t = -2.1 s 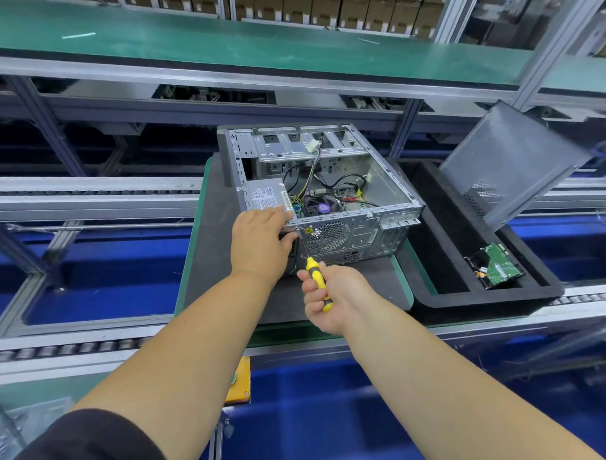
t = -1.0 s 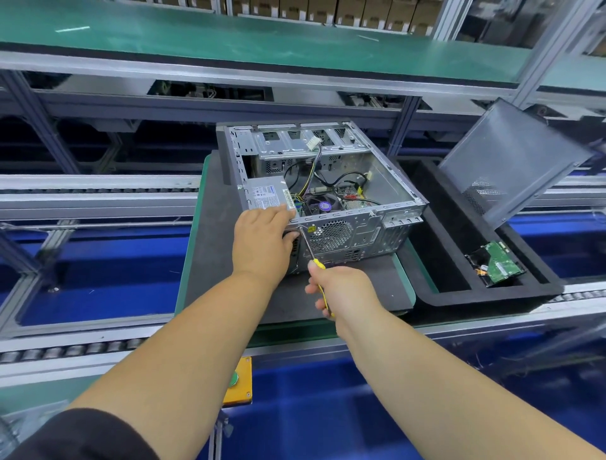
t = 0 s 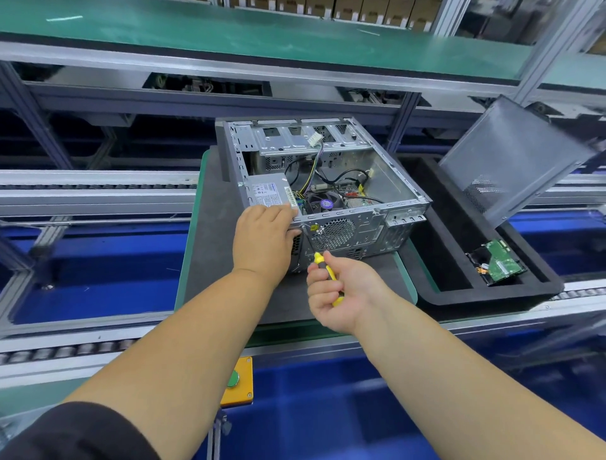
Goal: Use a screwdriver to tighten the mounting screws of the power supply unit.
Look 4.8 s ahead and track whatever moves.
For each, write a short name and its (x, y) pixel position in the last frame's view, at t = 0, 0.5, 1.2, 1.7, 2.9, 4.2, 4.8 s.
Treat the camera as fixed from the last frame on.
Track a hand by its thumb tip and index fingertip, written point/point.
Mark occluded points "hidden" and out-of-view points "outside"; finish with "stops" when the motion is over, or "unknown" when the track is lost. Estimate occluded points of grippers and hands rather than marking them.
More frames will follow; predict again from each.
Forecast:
yellow and black screwdriver: (322, 265) (318, 271) (324, 269) (323, 269) (316, 272) (385, 232) (474, 211)
left hand: (291, 230)/(290, 214) (290, 231)/(289, 216) (290, 229)/(289, 214) (290, 230)/(290, 214) (291, 229)/(291, 213) (303, 224)/(290, 212) (397, 229)/(393, 210)
right hand: (318, 254)/(312, 268) (311, 256)/(300, 283) (315, 250)/(310, 272) (318, 254)/(310, 270) (304, 256)/(310, 278) (384, 238)/(369, 239) (480, 220)/(474, 216)

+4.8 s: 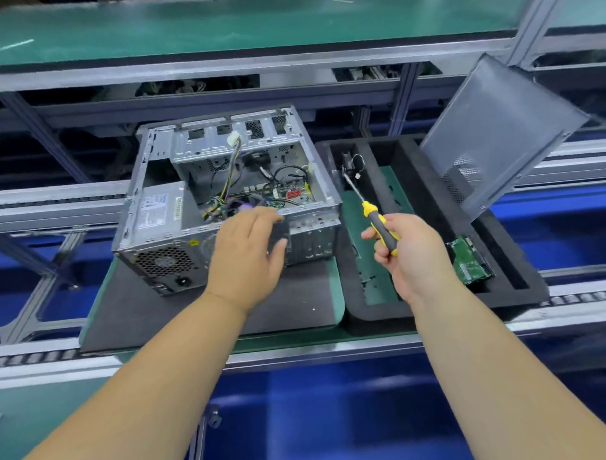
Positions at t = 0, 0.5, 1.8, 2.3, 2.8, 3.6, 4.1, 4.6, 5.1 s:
yellow and black screwdriver: (372, 214) (415, 249) (423, 244) (445, 237) (375, 188) (118, 246) (115, 294) (124, 314) (122, 311)
small silver screw: hidden hidden (384, 254) (394, 251) (328, 160) (68, 253) (71, 283) (108, 266) (121, 256)
left hand: (279, 241)/(277, 219) (350, 273)/(354, 262) (357, 265)/(366, 261) (384, 247)/(386, 251) (299, 218)/(305, 210) (81, 254)/(87, 249) (84, 276)/(86, 273) (126, 256)/(127, 261) (139, 258)/(143, 256)
right hand: (383, 226)/(370, 222) (420, 240)/(415, 240) (431, 231)/(427, 237) (459, 222)/(452, 227) (389, 194)/(384, 191) (132, 242)/(130, 240) (116, 295)/(132, 294) (124, 315)/(120, 312) (115, 312)/(113, 312)

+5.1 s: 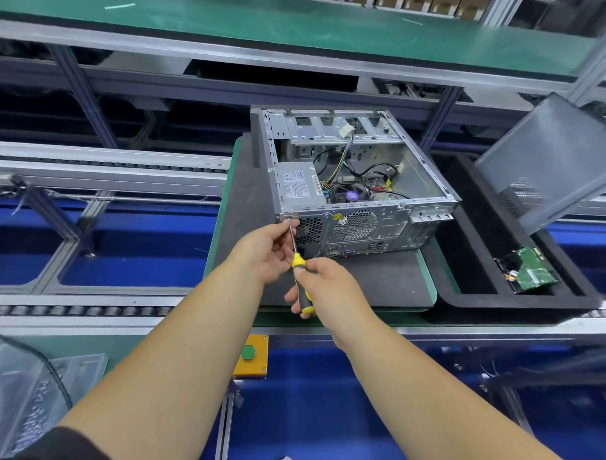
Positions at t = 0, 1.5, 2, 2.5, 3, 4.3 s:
right hand: (295, 266)/(291, 266) (297, 253)/(282, 269) (300, 250)/(280, 267) (304, 249)/(283, 268) (305, 248)/(282, 267) (295, 249)/(282, 266)

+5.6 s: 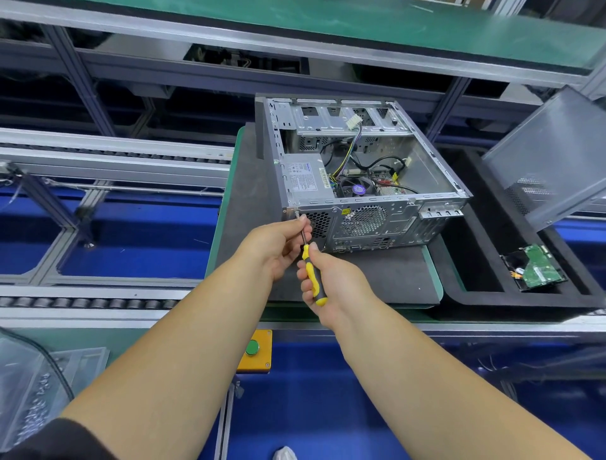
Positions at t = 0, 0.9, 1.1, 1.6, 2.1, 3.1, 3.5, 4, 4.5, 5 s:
yellow and black screwdriver: (309, 259) (308, 256) (303, 259) (310, 256) (332, 260) (529, 242) (489, 253) (473, 256) (493, 242) (561, 222)
left hand: (306, 218)/(307, 222) (309, 215)/(303, 227) (308, 216)/(303, 225) (305, 215)/(306, 224) (300, 219)/(309, 222) (462, 252)/(470, 253) (446, 250)/(454, 245) (443, 247)/(453, 244) (447, 249)/(456, 246) (489, 239)/(490, 243)
right hand: (307, 243)/(294, 265) (311, 243)/(289, 264) (297, 240)/(288, 261) (312, 242)/(295, 263) (333, 246)/(311, 268) (539, 230)/(543, 233) (487, 245)/(495, 246) (468, 251)/(475, 250) (492, 235)/(499, 236) (568, 210)/(571, 213)

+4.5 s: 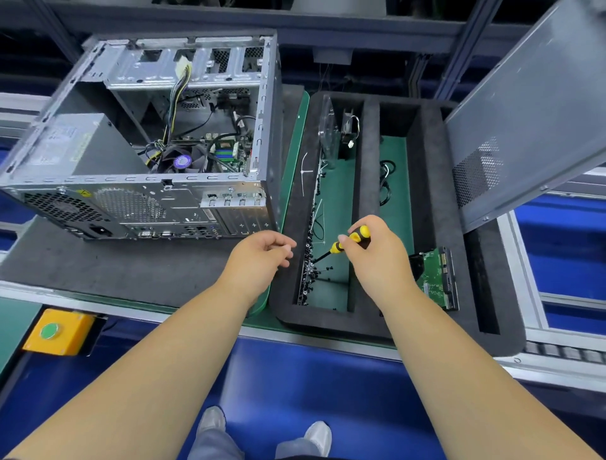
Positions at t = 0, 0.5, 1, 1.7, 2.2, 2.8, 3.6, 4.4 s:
yellow and black screwdriver: (342, 245) (393, 229) (432, 228) (306, 220) (103, 209) (100, 169) (107, 225) (76, 383)
open metal computer case: (156, 144) (156, 144) (156, 144) (156, 144) (156, 144) (160, 143) (161, 189) (178, 203)
green-edged turntable with dark mat: (145, 218) (145, 218) (145, 218) (145, 218) (145, 218) (145, 218) (151, 219) (165, 210)
small silver screw: hidden (336, 248) (347, 236) (229, 224) outside (52, 100) (55, 152) (41, 308)
left hand: (283, 248)/(294, 245) (330, 240)/(333, 246) (335, 233)/(352, 230) (228, 219)/(241, 213) outside/(34, 139) outside/(2, 155) outside (8, 357)/(21, 356)
right hand: (343, 235)/(352, 237) (407, 211)/(412, 217) (459, 209)/(462, 216) (317, 210)/(339, 218) (116, 224)/(90, 215) (98, 174)/(104, 173) (105, 235)/(111, 228) (73, 393)/(70, 382)

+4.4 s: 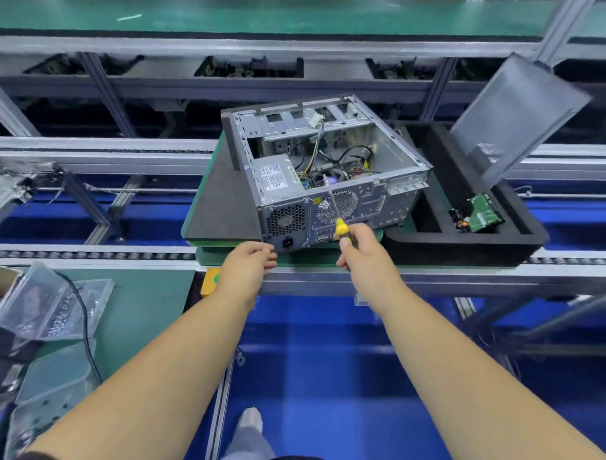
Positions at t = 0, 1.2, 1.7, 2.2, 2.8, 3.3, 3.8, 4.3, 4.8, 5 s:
yellow and black screwdriver: (344, 232) (288, 288) (284, 283) stops
small silver screw: (329, 188) (273, 253) (271, 248) stops
left hand: (264, 250)/(272, 248) (274, 253)/(280, 253) (272, 251)/(280, 251) (271, 251)/(278, 251) (273, 253)/(280, 252) (272, 254)/(280, 253) (274, 253)/(282, 254) stops
right hand: (344, 238)/(336, 236) (288, 290)/(285, 293) (285, 284)/(279, 290) (282, 282)/(276, 289) (292, 277)/(273, 290) (290, 274)/(272, 291) (284, 270)/(273, 289) (280, 268)/(277, 287) (288, 274)/(272, 293) (279, 273)/(273, 290)

